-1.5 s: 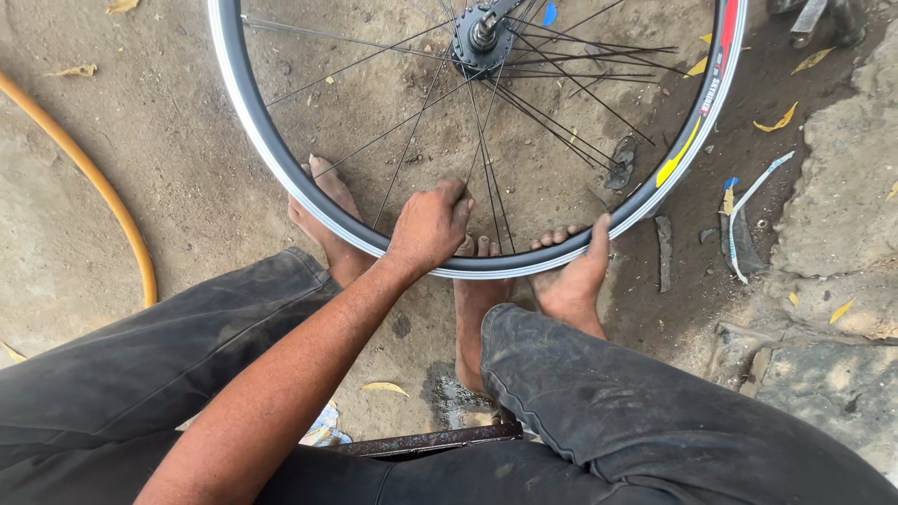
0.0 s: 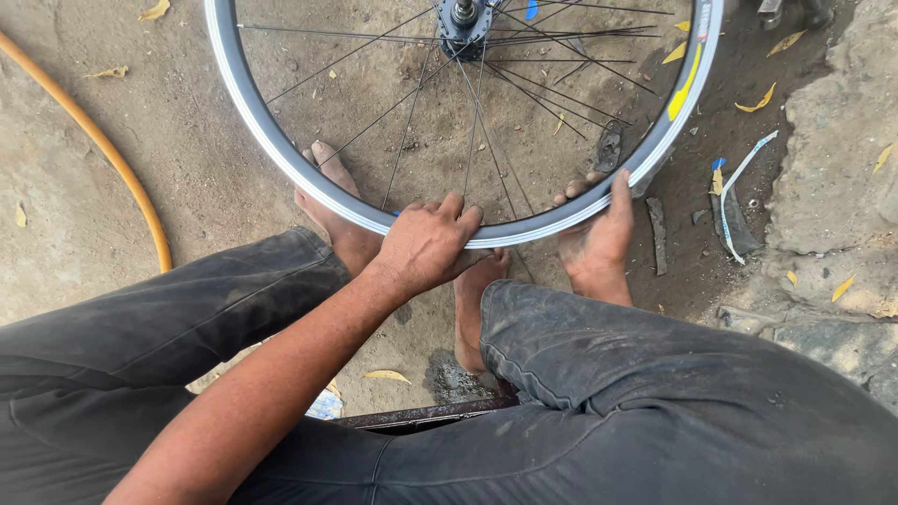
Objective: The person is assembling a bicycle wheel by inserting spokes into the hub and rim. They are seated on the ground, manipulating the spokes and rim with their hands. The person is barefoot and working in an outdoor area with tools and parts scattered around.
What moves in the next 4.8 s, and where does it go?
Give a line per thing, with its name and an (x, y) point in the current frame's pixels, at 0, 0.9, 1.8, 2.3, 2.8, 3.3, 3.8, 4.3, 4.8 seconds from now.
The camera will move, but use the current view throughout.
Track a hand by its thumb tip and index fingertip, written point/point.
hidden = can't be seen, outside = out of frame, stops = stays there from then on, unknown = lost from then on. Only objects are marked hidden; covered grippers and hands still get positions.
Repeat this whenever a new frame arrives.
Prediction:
silver-rimmed bicycle wheel: (464, 39) (482, 20) (501, 22) (508, 14) (487, 2) (477, 30) (476, 23) (467, 24) (477, 20)
left hand: (485, 254)/(463, 224) (507, 237)/(474, 205) (511, 235)/(554, 119) (544, 143)/(520, 113) (492, 34)/(511, 54) (516, 96)/(524, 112) (512, 7)/outside (494, 7)/outside (470, 18)/outside
right hand: (631, 172)/(593, 180) (622, 167)/(567, 170) (649, 150)/(588, 158) (609, 171)/(579, 173) (606, 160)/(561, 174) (615, 163)/(596, 172) (588, 172)/(589, 173) (582, 174)/(582, 173) (591, 168)/(591, 170)

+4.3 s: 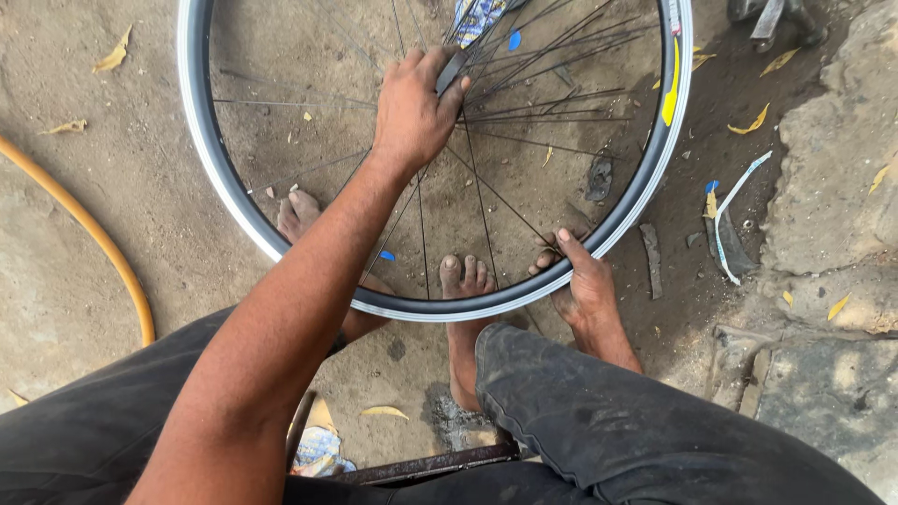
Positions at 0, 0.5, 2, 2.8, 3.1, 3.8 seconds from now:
silver-rimmed bicycle wheel: (438, 95) (447, 91) (439, 93) (415, 103) stops
left hand: (465, 82)/(455, 49) (440, 87)/(455, 50) (530, 135)/(531, 107) (465, 285)/(491, 212) (466, 290)/(484, 219) (454, 291)/(455, 260)
right hand: (563, 237)/(563, 233) (572, 235)/(572, 235) (535, 225)/(525, 230) (565, 260)/(569, 253) (565, 252)/(568, 249) (554, 283)/(558, 275)

